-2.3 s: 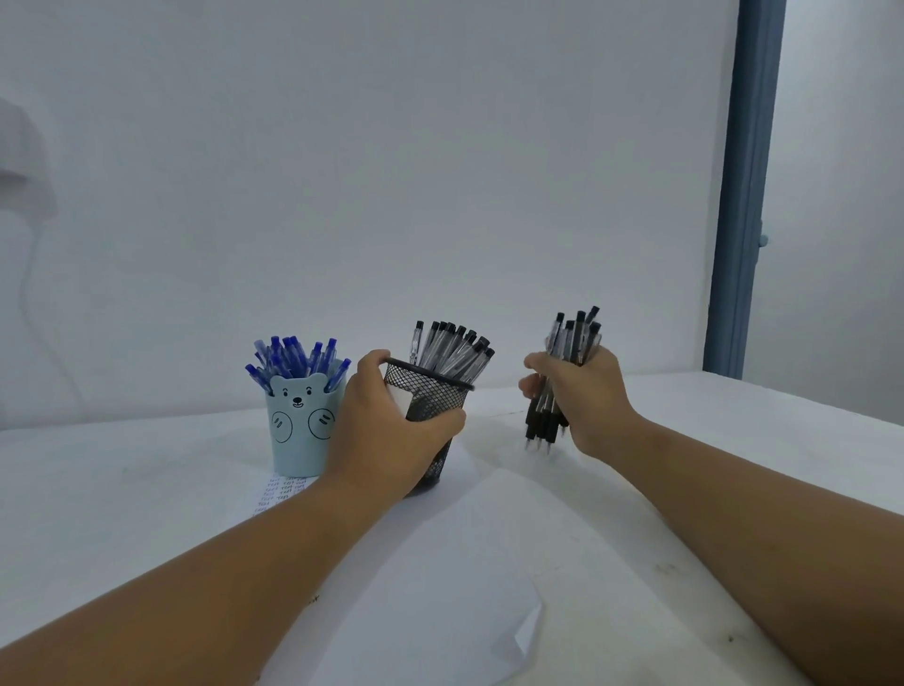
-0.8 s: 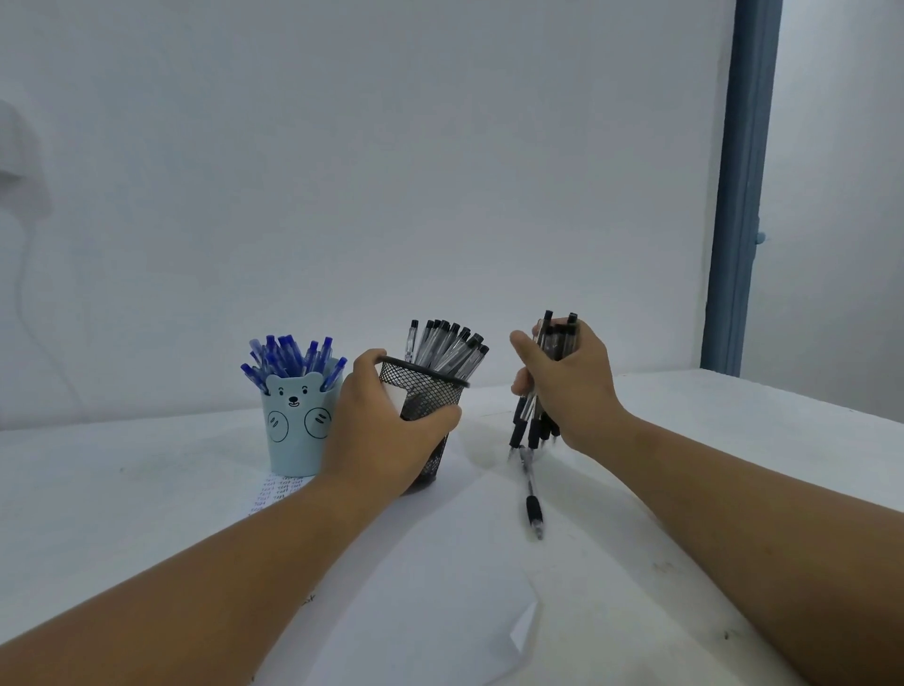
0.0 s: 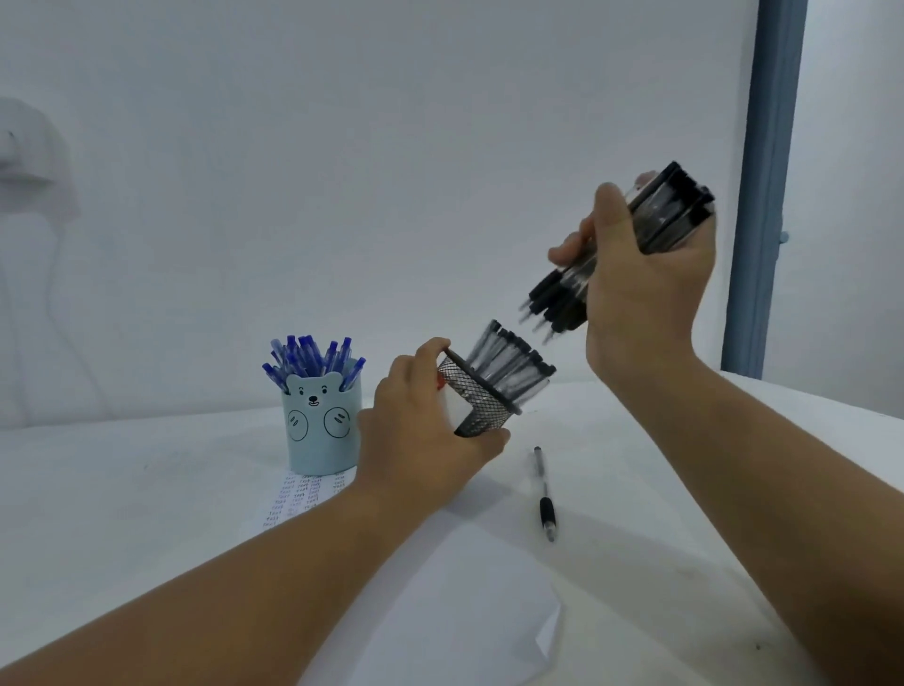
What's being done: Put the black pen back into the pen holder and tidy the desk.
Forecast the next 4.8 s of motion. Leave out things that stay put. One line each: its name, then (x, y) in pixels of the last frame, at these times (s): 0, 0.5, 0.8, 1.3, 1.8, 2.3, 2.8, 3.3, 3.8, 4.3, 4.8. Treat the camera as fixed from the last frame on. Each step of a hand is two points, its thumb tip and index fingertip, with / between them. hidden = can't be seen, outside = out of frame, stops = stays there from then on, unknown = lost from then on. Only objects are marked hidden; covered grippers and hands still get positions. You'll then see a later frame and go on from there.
black mesh pen holder: (460, 410) (476, 411) (476, 409) (473, 406) (473, 405) (456, 406) (464, 415) (440, 428) (447, 438) (459, 442) (458, 446)
bunch of black pens: (621, 245) (553, 294) (548, 299) (525, 322) (514, 335) (489, 355) (484, 362) hidden hidden hidden hidden
single black pen: (545, 495) (545, 495) (545, 495) (545, 495) (545, 495) (545, 495) (545, 495) (545, 495) (581, 360) (495, 341) hidden
left hand: (506, 430)/(449, 342) (517, 433)/(464, 342) (516, 433)/(463, 342) (514, 423)/(455, 341) (514, 422)/(455, 341) (507, 419)/(435, 340) (516, 424)/(449, 349) (486, 402)/(410, 358) (477, 419)/(434, 373) (499, 429)/(444, 376) (504, 438)/(443, 377)
right hand: (599, 194)/(626, 205) (541, 255)/(564, 262) (532, 263)/(563, 260) (493, 274)/(555, 232) (542, 242)/(544, 239) (471, 290)/(493, 269) (472, 299)/(464, 303) (522, 347)/(532, 361) (592, 298)/(589, 285) (507, 306)/(507, 276) (403, 372)/(459, 284)

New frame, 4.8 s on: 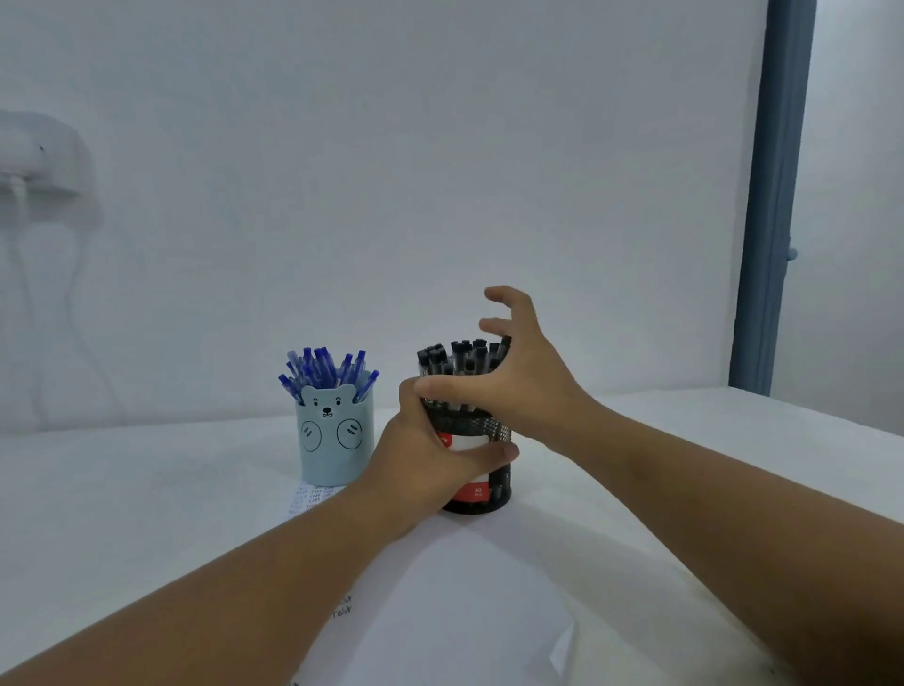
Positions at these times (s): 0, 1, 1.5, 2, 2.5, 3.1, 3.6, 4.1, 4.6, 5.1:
black mesh pen holder: (470, 458) (442, 455) (442, 455) (442, 455) (442, 455) (445, 452) (449, 430) stops
light blue bear pen holder: (335, 436) (335, 436) (335, 436) (335, 436) (335, 436) (335, 436) (335, 436) (335, 436) (313, 441) (323, 430)
bunch of blue pens: (326, 371) (326, 371) (326, 371) (326, 371) (326, 371) (326, 371) (326, 371) (326, 371) (306, 366) (339, 371)
left hand: (515, 451)/(454, 389) (493, 423)/(424, 314) (496, 420)/(432, 328) (477, 414)/(450, 356) (421, 344)/(418, 318) (437, 446)/(431, 395) (447, 414)/(442, 384) (419, 375)/(399, 394) (318, 449)/(308, 394) (356, 449)/(328, 402)
right hand: (418, 385)/(472, 298) (424, 348)/(463, 287) (434, 336)/(449, 305) (433, 338)/(447, 305) (434, 345)/(454, 310) (460, 431)/(454, 392) (466, 410)/(463, 377) (470, 358)/(503, 309) (287, 367)/(322, 313) (350, 323)/(332, 328)

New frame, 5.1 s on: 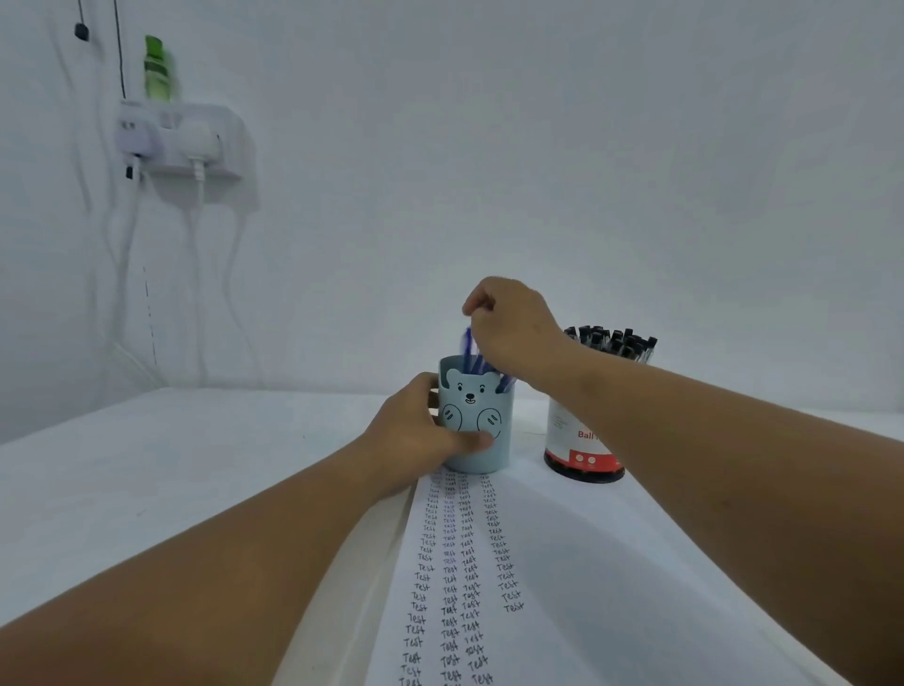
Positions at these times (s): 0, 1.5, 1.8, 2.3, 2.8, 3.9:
black mesh pen holder: (585, 436) (585, 432) (577, 429) (558, 428) stops
left hand: (492, 439)/(460, 388) (464, 450)/(465, 424) (486, 439)/(469, 407) (486, 456)/(453, 407) (491, 457)/(460, 401) (473, 486)/(449, 446)
right hand: (492, 310)/(471, 313) (574, 456)/(589, 412) (570, 453)/(572, 421) (555, 462)/(576, 395) (559, 464)/(572, 393) (590, 501)/(594, 444)

